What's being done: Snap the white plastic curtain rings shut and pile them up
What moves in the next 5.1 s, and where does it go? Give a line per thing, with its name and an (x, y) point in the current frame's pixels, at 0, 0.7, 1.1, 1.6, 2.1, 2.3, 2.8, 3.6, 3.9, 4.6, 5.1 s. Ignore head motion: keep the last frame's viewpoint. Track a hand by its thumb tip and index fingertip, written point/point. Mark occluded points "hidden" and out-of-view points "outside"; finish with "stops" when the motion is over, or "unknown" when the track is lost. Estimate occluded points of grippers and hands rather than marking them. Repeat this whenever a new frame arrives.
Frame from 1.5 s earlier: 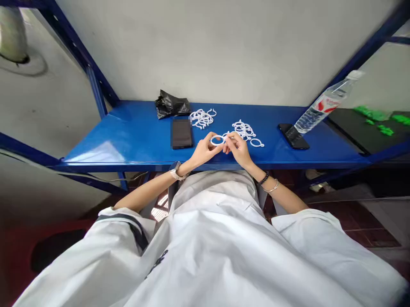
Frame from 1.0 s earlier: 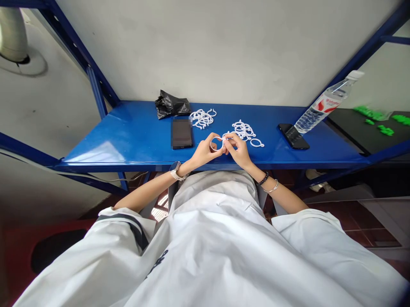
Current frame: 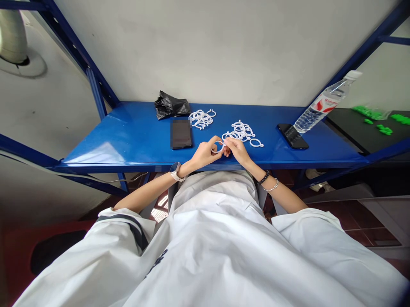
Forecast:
left hand: (222, 151)/(222, 146) (226, 146)/(218, 143) (226, 145)/(218, 143) (225, 145)/(216, 144) (226, 145)/(213, 146) (225, 146)/(213, 146) (224, 146)/(213, 146) (225, 146)/(213, 147) (225, 146)/(213, 147) (226, 146)/(214, 146) (226, 146)/(218, 143)
right hand: (224, 139)/(225, 150) (225, 138)/(225, 144) (224, 139)/(223, 142) (226, 138)/(223, 140) (225, 140)/(226, 143) (226, 140)/(227, 144) (225, 140)/(228, 144) (226, 141)/(229, 144) (226, 141)/(229, 145) (223, 141)/(225, 142) (224, 140)/(224, 141)

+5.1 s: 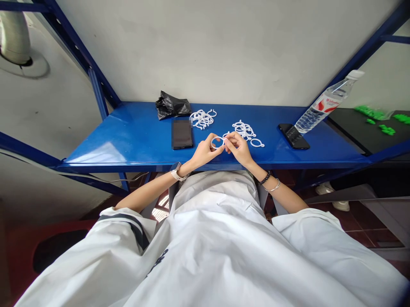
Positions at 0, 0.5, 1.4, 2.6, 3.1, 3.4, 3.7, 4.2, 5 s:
white plastic curtain ring: (217, 142) (236, 132) hidden hidden hidden hidden hidden hidden hidden
white plastic curtain ring: hidden hidden hidden (210, 127) (217, 138) (222, 141) (222, 141) (222, 143) (221, 149)
white plastic curtain ring: hidden hidden hidden hidden (219, 131) (218, 134) (216, 138) (214, 138) (208, 130)
left hand: (227, 146)/(219, 143) (221, 147)/(219, 151) (211, 140)/(210, 133) (208, 125)/(214, 126) (220, 127)/(219, 128) (228, 139)/(225, 139) (221, 135)/(221, 135) (213, 135)/(218, 136) (204, 130)/(210, 130)
right hand: (224, 140)/(225, 141) (238, 134)/(236, 132) (225, 146)/(223, 148) (225, 146)/(223, 148) (224, 145)/(223, 144) (222, 146)/(225, 147) (224, 145)/(227, 149) (225, 145)/(226, 149) (223, 151)/(226, 152)

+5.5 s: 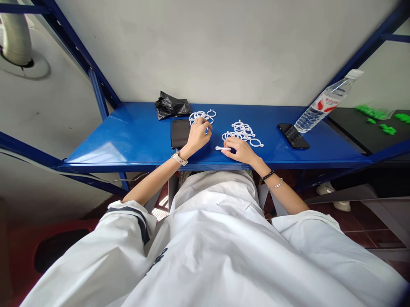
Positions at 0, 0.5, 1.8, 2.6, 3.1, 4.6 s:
left hand: (207, 130)/(211, 130) (216, 145)/(219, 147) (222, 150)/(217, 151) (219, 148)/(214, 153) (222, 149)/(215, 153) (219, 148)/(217, 152)
right hand: (222, 150)/(230, 153) (224, 144)/(228, 153) (222, 145)/(225, 152) (218, 156)/(217, 149) (218, 155)/(218, 150) (218, 154)/(219, 146)

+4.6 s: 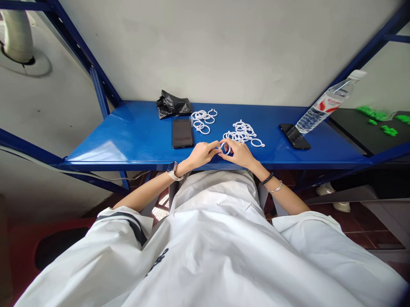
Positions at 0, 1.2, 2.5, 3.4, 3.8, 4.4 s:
white plastic curtain ring: (225, 148) (226, 147) (229, 136) (220, 134) stops
left hand: (220, 148)/(218, 151) (224, 147)/(219, 149) (229, 131)/(229, 131) (223, 122)/(225, 128) (224, 123)/(222, 129) (222, 120)/(224, 127)
right hand: (219, 153)/(220, 146) (181, 187)/(173, 183) (109, 208)/(123, 202) (112, 203)/(125, 199) (111, 205)/(123, 198) (120, 205)/(126, 200)

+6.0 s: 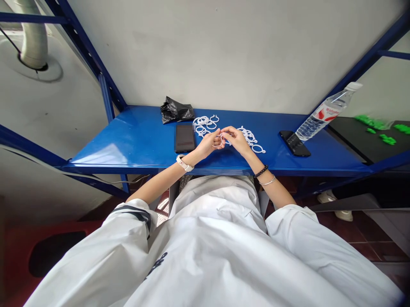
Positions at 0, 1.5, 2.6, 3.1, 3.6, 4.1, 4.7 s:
white plastic curtain ring: (220, 140) (220, 154) (220, 156) (220, 156) (218, 154) stops
left hand: (222, 126)/(224, 137) (225, 160)/(222, 151) (225, 162)/(220, 154) (225, 162)/(221, 154) (224, 159)/(222, 150) (224, 154)/(221, 147) (221, 154)/(222, 148)
right hand: (220, 133)/(220, 134) (223, 148)/(224, 150) (223, 149)/(224, 151) (223, 150)/(224, 151) (223, 149)/(225, 151) (225, 148)/(222, 146) (225, 149)/(227, 150)

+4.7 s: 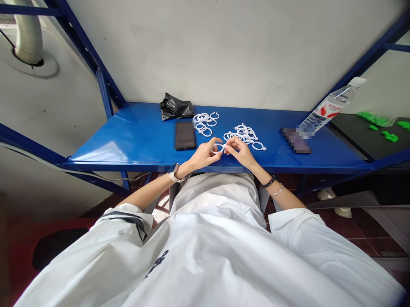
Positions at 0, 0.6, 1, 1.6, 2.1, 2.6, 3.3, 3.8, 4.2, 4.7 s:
left hand: (221, 152)/(222, 145) (223, 152)/(216, 152) (222, 147)/(216, 156) (220, 144)/(215, 154) (220, 142)/(213, 154) (227, 156)/(221, 149) (226, 156)/(222, 148) stops
right hand: (225, 146)/(227, 147) (224, 148)/(225, 155) (225, 147)/(226, 157) (223, 149)/(224, 148) (224, 148)/(221, 146) (225, 147)/(223, 147) stops

